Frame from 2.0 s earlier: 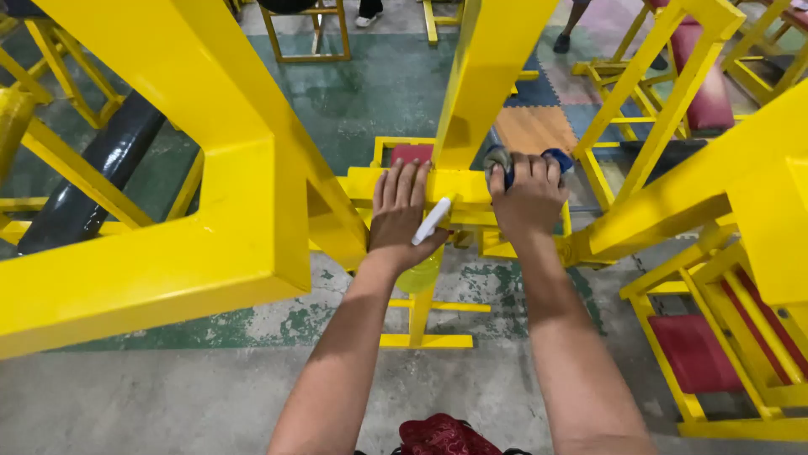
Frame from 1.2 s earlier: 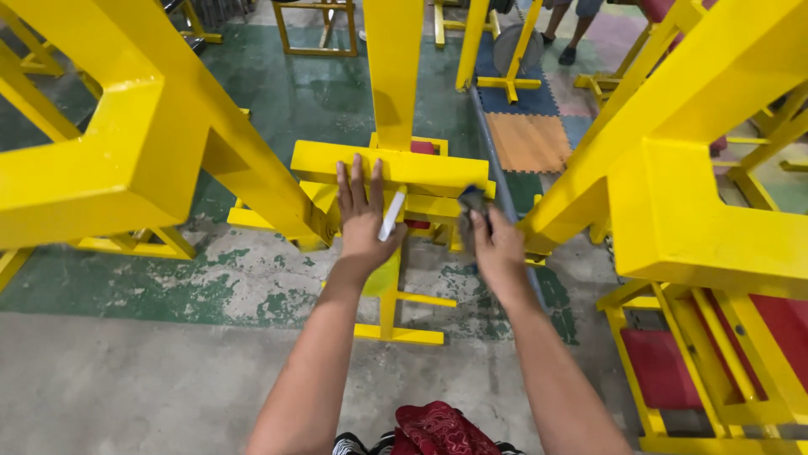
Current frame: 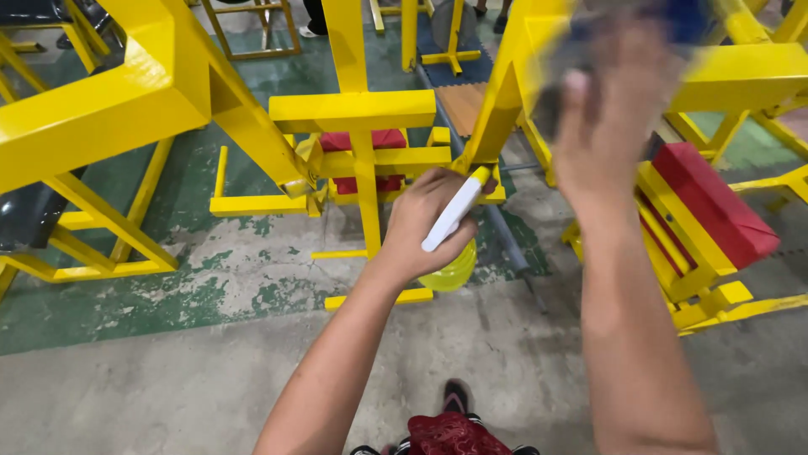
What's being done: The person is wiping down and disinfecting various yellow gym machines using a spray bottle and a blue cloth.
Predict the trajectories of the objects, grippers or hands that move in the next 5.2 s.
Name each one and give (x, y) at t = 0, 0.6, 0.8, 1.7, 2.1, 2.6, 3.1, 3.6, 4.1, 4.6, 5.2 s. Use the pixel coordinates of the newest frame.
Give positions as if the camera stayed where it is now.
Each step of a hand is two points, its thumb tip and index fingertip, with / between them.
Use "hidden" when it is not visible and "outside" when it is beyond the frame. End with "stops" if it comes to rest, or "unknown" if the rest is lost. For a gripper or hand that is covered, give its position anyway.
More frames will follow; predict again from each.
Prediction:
yellow spray bottle with white nozzle: (449, 244) (537, 204) (606, 188) (665, 157) (652, 164) (641, 165) (646, 161) (655, 161) (644, 166) stops
blue and grey cloth: (612, 63) (618, 75) (730, 63) (735, 57) (785, 47) (788, 54) (727, 48) (728, 46) (778, 52) (747, 74) (699, 75)
left hand: (469, 223)/(487, 189) (553, 177)/(570, 141) (621, 160)/(645, 110) (690, 117)/(715, 33) (680, 133)/(696, 42) (674, 135)/(696, 48) (669, 131)/(697, 44) (673, 135)/(702, 47) (669, 136)/(696, 47) (667, 137)/(680, 55) (666, 139)/(673, 53)
right hand: (579, 85)/(609, 37) (592, 72)/(583, 46) (708, 57)/(693, 35) (750, 32)/(744, 29) (744, 57)/(736, 36) (764, 69)/(762, 39) (743, 15)/(750, 28) (740, 40)/(727, 36) (765, 68)/(770, 48) (715, 53)/(731, 31) (680, 38)/(676, 49)

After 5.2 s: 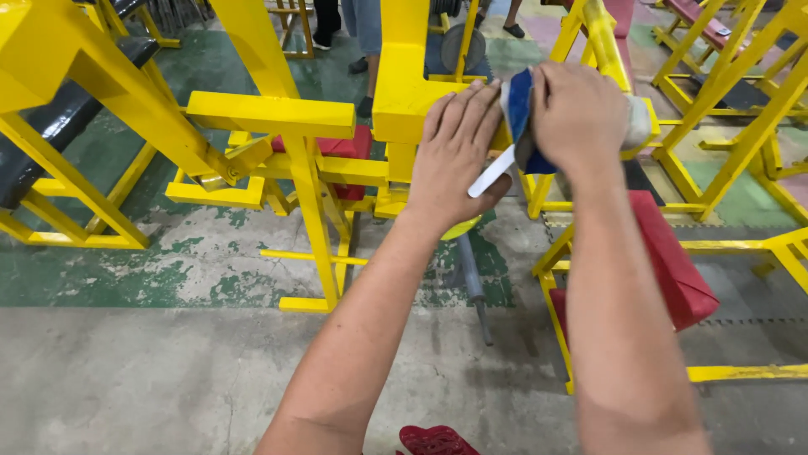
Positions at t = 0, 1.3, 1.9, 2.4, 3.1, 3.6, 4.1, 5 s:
yellow spray bottle with white nozzle: (472, 207) (468, 389) outside outside (645, 451) (640, 328) (615, 295) (691, 326)
blue and grey cloth: (555, 120) (525, 332) (538, 431) (609, 429) (702, 413) (679, 300) (662, 279) (685, 284)
left hand: (504, 179)/(499, 93) (497, 368)/(488, 295) outside/(528, 418) (605, 451)/(595, 420) (688, 442)/(694, 393) (668, 311)/(684, 267) (637, 288)/(656, 252) (707, 319)/(703, 288)
right hand: (532, 81)/(538, 92) (548, 315)/(531, 302) (538, 414)/(558, 393) (626, 402)/(612, 388) (735, 407)/(704, 391) (709, 297)/(691, 290) (689, 272)/(662, 261) (674, 299)/(684, 265)

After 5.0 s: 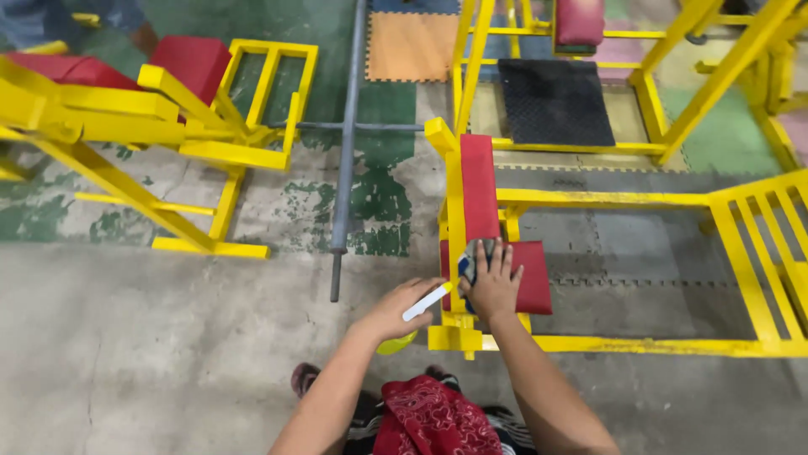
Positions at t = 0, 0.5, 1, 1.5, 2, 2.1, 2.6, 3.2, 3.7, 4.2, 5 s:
yellow spray bottle with white nozzle: (407, 329) (416, 363) (393, 415) (428, 338) (463, 299) (463, 298) (467, 297) (467, 289) (464, 290) (465, 293) (380, 298)
blue and grey cloth: (477, 265) (484, 278) (485, 316) (503, 260) (482, 245) (484, 232) (484, 198) (484, 188) (476, 143) (490, 202) (422, 256)
large red backrest pad: (478, 196) (478, 196) (478, 196) (478, 196) (484, 201) (485, 200) (486, 218) (486, 215) (480, 223) (484, 215) (475, 231)
left hand: (430, 321)/(442, 282) (443, 349)/(449, 315) (418, 402)/(421, 370) (446, 335)/(431, 306) (483, 300)/(475, 269) (487, 301)/(480, 270) (500, 298)/(490, 273) (493, 296)/(488, 275) (487, 296)/(482, 274) (490, 293)/(482, 273) (389, 290)/(387, 271)
right hand: (462, 282)/(482, 242) (469, 285)/(479, 247) (475, 308)/(477, 282) (498, 259)/(505, 230) (475, 269)/(466, 242) (471, 255)/(467, 230) (472, 216)/(467, 194) (472, 207)/(464, 185) (462, 159)/(457, 141) (484, 222)/(493, 192) (401, 271)/(413, 238)

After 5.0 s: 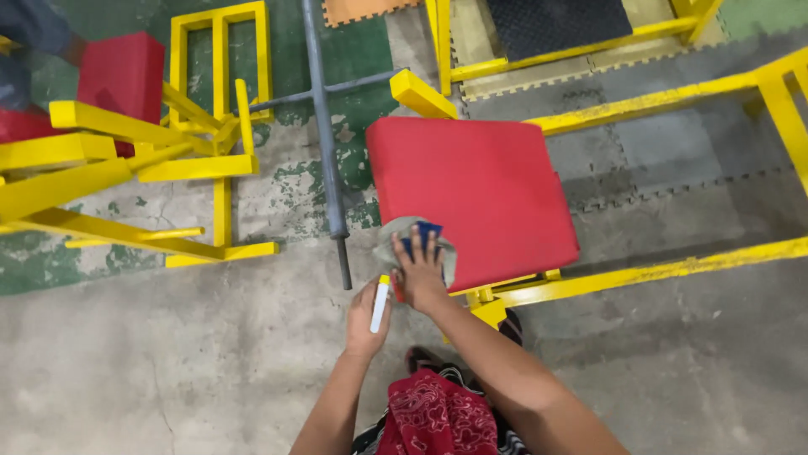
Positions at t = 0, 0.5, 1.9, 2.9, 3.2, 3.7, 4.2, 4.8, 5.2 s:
yellow spray bottle with white nozzle: (379, 310) (422, 321) (447, 276) (410, 250) (408, 253) (417, 265) (402, 271) (396, 273) (398, 282)
blue and grey cloth: (417, 249) (467, 245) (481, 227) (459, 248) (452, 252) (461, 254) (493, 206) (526, 122) (397, 195)
large red backrest pad: (472, 202) (474, 204) (470, 186) (471, 189) (475, 190) (478, 193) (474, 195) (477, 193) (483, 192)
left hand: (387, 299)/(380, 278) (432, 312)/(425, 289) (453, 260)/(449, 259) (421, 235)/(414, 224) (419, 248)/(417, 232) (427, 265)/(426, 244) (416, 269)/(410, 247) (424, 261)/(422, 252) (429, 279)/(435, 261)
right hand: (397, 270)/(402, 232) (448, 262)/(448, 233) (476, 255)/(462, 225) (432, 268)/(431, 238) (432, 273)/(430, 245) (448, 278)/(442, 249) (469, 220)/(479, 200) (505, 135)/(512, 108) (387, 222)/(370, 205)

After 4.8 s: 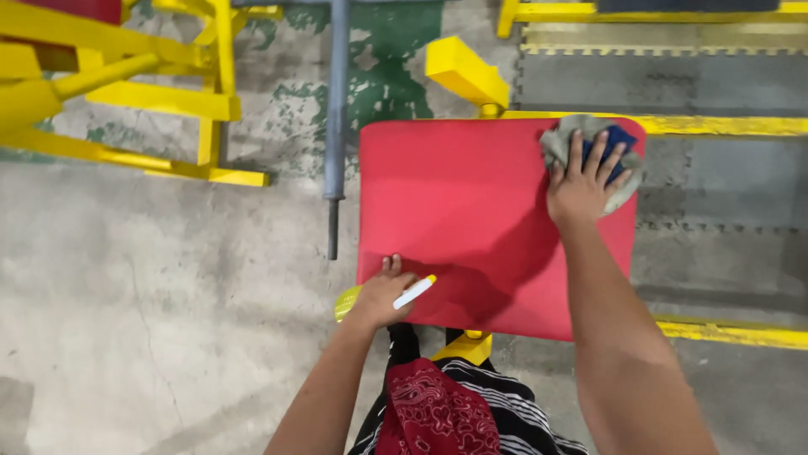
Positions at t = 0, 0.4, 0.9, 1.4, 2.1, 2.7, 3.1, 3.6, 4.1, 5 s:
yellow spray bottle with white nozzle: (376, 300) (377, 309) (396, 322) (405, 327) (389, 374) (402, 449) outside outside outside (565, 418)
blue and grey cloth: (591, 158) (399, 203) (586, 151) (514, 299) (462, 329) (420, 368) (429, 372) outside outside (586, 324)
left hand: (411, 295)/(413, 278) (412, 314)/(424, 293) (419, 328)/(426, 303) (420, 333)/(423, 302) (410, 390)/(422, 361) (426, 448)/(410, 421) outside outside outside (578, 415)/(559, 384)
right hand: (556, 166)/(578, 132) (380, 235)/(364, 206) (545, 162)/(563, 128) (488, 306)/(507, 280) (450, 332)/(455, 324) (429, 402)/(411, 376) (437, 399)/(426, 375) outside outside (586, 350)/(577, 321)

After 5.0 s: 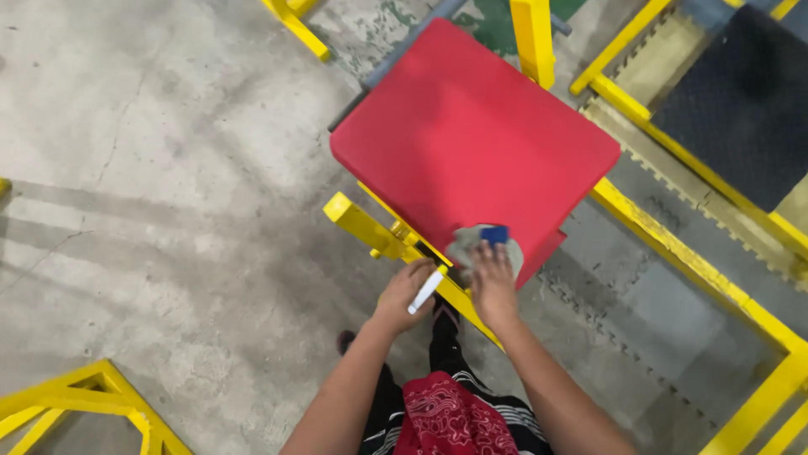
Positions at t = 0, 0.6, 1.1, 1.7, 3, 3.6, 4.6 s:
yellow spray bottle with white nozzle: (420, 294) (416, 242) (425, 238) (420, 237) (398, 353) (395, 348) (414, 327)
blue and grey cloth: (485, 252) (482, 183) (497, 168) (502, 159) (436, 383) (443, 365) (479, 319)
left hand: (431, 300)/(435, 268) (426, 243)/(420, 201) (434, 245)/(420, 197) (429, 244)/(419, 199) (412, 376)/(427, 364) (413, 364)/(423, 355) (416, 333)/(434, 325)
right hand: (471, 271)/(480, 245) (462, 205)/(463, 172) (475, 188)/(481, 155) (476, 182)/(485, 149) (457, 384)/(448, 371) (459, 370)/(447, 358) (461, 325)/(479, 308)

